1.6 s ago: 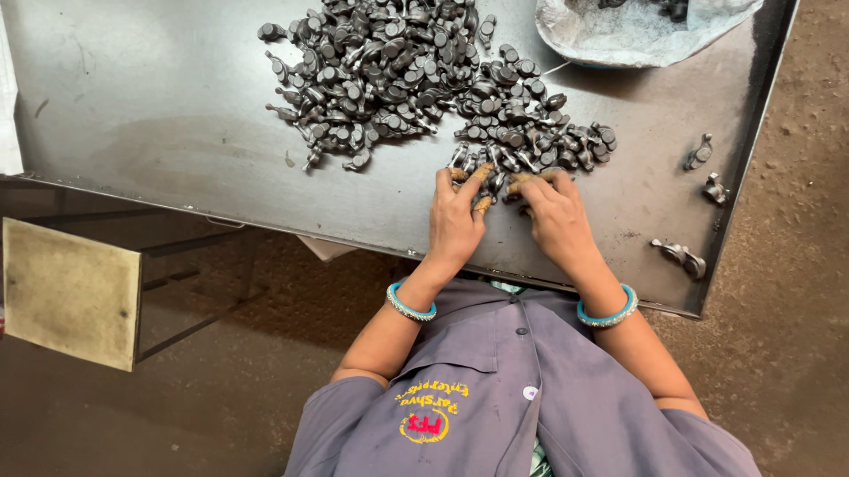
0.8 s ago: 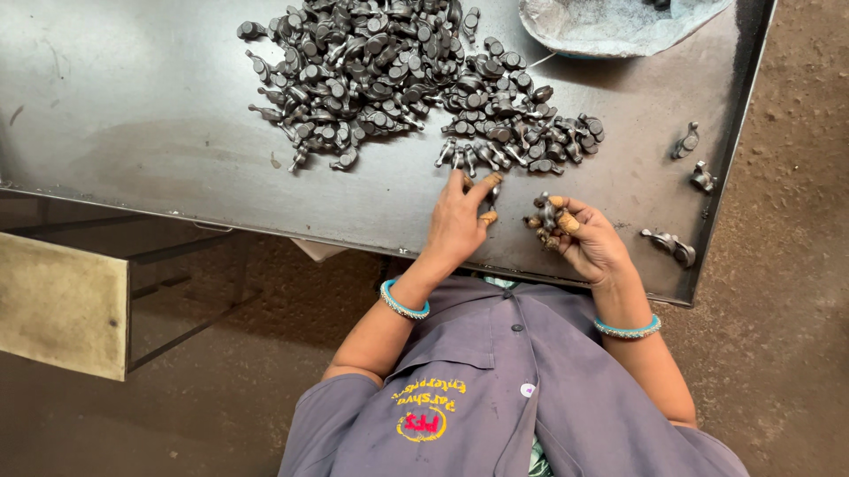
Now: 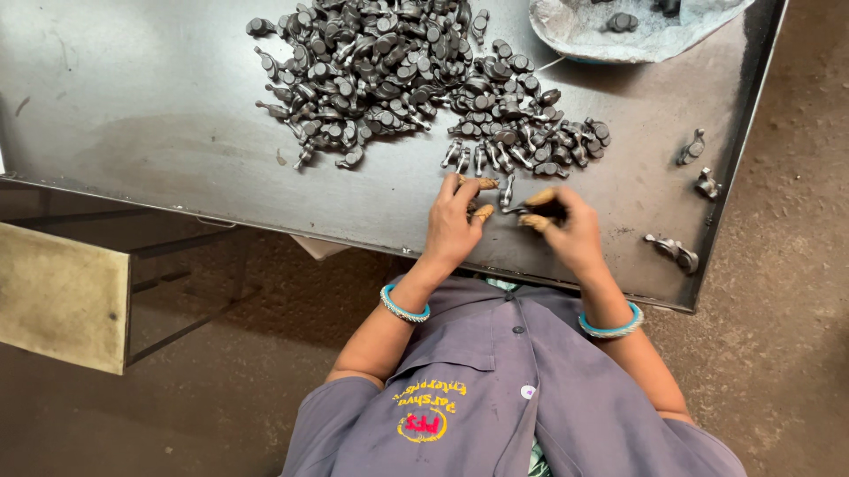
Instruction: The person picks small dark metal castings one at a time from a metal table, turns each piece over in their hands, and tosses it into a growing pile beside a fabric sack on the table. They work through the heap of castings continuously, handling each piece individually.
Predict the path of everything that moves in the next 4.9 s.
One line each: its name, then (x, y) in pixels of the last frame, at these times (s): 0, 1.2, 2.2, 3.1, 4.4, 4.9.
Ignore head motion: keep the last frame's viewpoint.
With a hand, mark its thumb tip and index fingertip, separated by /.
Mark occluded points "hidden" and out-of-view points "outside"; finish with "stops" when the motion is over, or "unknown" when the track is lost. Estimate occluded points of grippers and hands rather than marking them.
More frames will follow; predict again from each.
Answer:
small dark metal casting: (507, 192) (515, 213) hidden hidden hidden hidden
left hand: (486, 210)/(485, 185) (499, 205)/(498, 189) (473, 187)/(462, 131) (497, 211)/(496, 175) (492, 215)/(493, 179) (503, 223)/(505, 187)
right hand: (525, 217)/(533, 199) (521, 224)/(533, 207) (501, 183)/(495, 138) (524, 234)/(526, 204) (540, 223)/(554, 185) (563, 227)/(568, 208)

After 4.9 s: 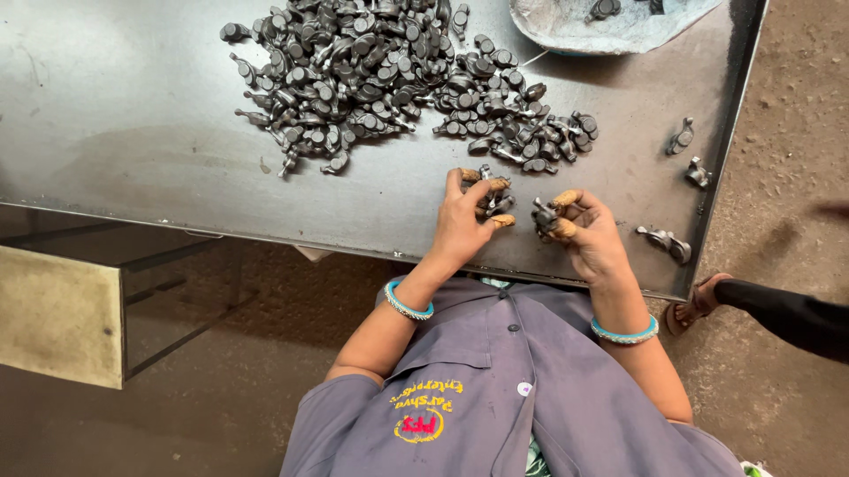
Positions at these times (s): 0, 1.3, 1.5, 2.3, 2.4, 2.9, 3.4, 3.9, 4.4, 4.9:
small dark metal casting: hidden (502, 185) (502, 185) (501, 186) (504, 190) (526, 197) hidden hidden hidden hidden
small dark metal casting: hidden (488, 175) (488, 175) (488, 175) (490, 177) (493, 179) (490, 181) (514, 190) (539, 212) hidden
left hand: (495, 219)/(495, 182) (487, 206)/(490, 190) (493, 202)/(498, 200) (474, 191)/(468, 181) (475, 191)/(471, 175) (481, 189)/(481, 172) (460, 159)/(470, 120) (470, 169)/(487, 136) (488, 201)/(492, 173) (492, 208)/(489, 172)
right hand: (556, 221)/(560, 201) (517, 223)/(523, 204) (536, 213)/(530, 201) (514, 201)/(508, 169) (513, 199)/(505, 176) (547, 198)/(535, 188) (530, 166)/(542, 132) (517, 196)/(532, 180) (568, 214)/(547, 199) (560, 199)/(566, 168)

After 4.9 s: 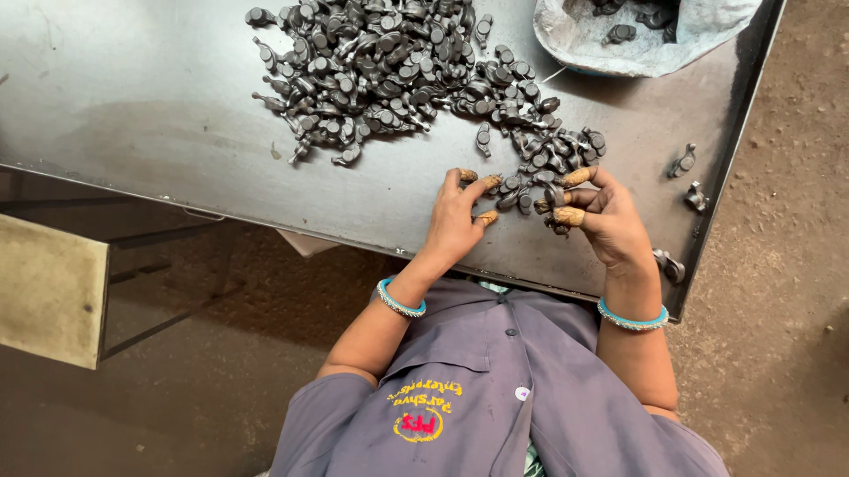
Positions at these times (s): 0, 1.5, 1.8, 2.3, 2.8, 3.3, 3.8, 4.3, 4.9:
small dark metal casting: hidden (568, 221) (551, 232) hidden hidden hidden hidden hidden hidden
small dark metal casting: hidden hidden hidden hidden (540, 212) (564, 218) (577, 172) hidden hidden
small dark metal casting: hidden hidden hidden hidden hidden hidden hidden (559, 192) (557, 218)
right hand: (561, 212)/(569, 183) (580, 220)/(566, 206) (565, 222)/(563, 207) (548, 220)/(539, 208) (535, 222)/(558, 209) (577, 217)/(566, 207) (583, 185)/(594, 161) (553, 199)/(573, 178) (571, 226)/(562, 210)

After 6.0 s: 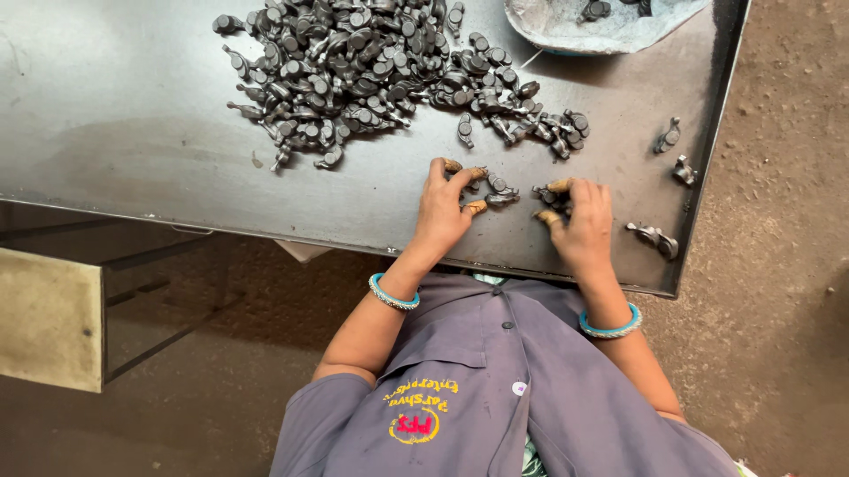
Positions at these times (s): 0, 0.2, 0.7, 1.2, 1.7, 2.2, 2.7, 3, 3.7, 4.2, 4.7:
small dark metal casting: (550, 197) (552, 195) (546, 198) (528, 201) (652, 145) (693, 137) stops
small dark metal casting: hidden hidden hidden hidden hidden hidden hidden hidden (528, 215) (573, 169) hidden
left hand: (481, 207)/(479, 172) (479, 206)/(480, 172) (478, 205)/(479, 168) (507, 194)/(512, 182) (491, 208)/(488, 172) (541, 149)/(560, 83) (507, 190)/(522, 162) (486, 206)/(484, 172) (514, 203)/(514, 191) (503, 205)/(503, 193) (501, 222)/(498, 193)
right hand: (548, 210)/(561, 191) (553, 197)/(567, 182) (558, 206)/(565, 186) (544, 210)/(555, 196) (647, 149)/(672, 147) (590, 149)/(580, 109) (556, 213)/(550, 186) (517, 224)/(527, 199) (549, 213)/(540, 203) (571, 186)/(587, 168) (547, 222)/(554, 209)

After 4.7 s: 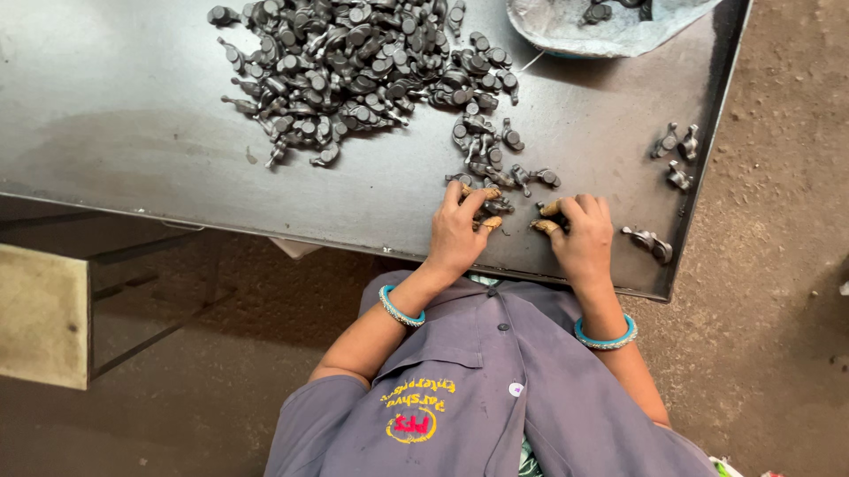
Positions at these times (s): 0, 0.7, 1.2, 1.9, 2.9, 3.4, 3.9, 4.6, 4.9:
small dark metal casting: (545, 178) (545, 178) (546, 175) (538, 213) hidden hidden hidden hidden hidden
small dark metal casting: (520, 179) (520, 179) (520, 179) (520, 179) (559, 195) (537, 220) hidden hidden hidden
small dark metal casting: hidden hidden hidden hidden hidden hidden (508, 196) (545, 195) (538, 213)
left hand: (497, 222)/(494, 194) (504, 223)/(497, 204) (505, 223)/(496, 202) (500, 223)/(494, 202) (498, 220)/(493, 198) (478, 212)/(464, 173) (480, 214)/(461, 169) (486, 215)/(472, 171) (487, 215)/(470, 172)
right hand: (543, 223)/(550, 211) (557, 224)/(553, 210) (552, 183)/(562, 163) (548, 219)/(550, 202) (567, 202)/(569, 184) (539, 212)/(538, 187) (527, 192)/(514, 177) (555, 203)/(562, 186) (548, 207)/(544, 186)

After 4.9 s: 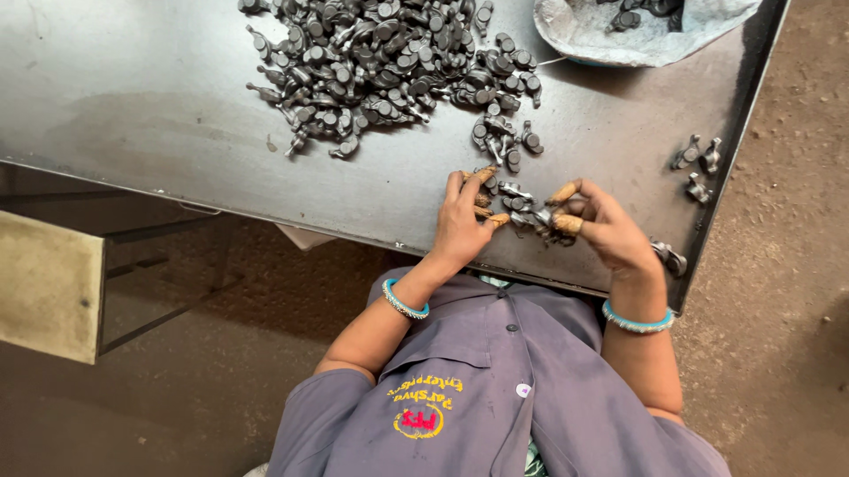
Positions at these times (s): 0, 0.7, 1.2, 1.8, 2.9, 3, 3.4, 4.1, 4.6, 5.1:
small dark metal casting: hidden (527, 194) (638, 72) hidden hidden hidden hidden hidden hidden hidden
small dark metal casting: hidden hidden hidden (527, 207) (542, 212) (545, 214) (536, 235) hidden hidden hidden
small dark metal casting: hidden hidden hidden hidden hidden hidden hidden (533, 198) (575, 200) (564, 194)
left hand: (499, 217)/(485, 174) (495, 212)/(501, 180) (493, 213)/(493, 177) (515, 217)/(522, 189) (496, 194)/(510, 149) (496, 195)/(510, 152) (504, 206)/(506, 170) (486, 214)/(479, 195) (484, 213)/(474, 194) (484, 211)/(469, 189)
right hand: (561, 213)/(559, 192) (546, 196)/(549, 186) (590, 172)/(612, 146) (549, 211)/(555, 195) (546, 223)/(564, 198) (557, 222)/(575, 197) (546, 229)/(542, 214) (543, 209)/(547, 197) (581, 201)/(571, 182) (579, 197)/(562, 172)

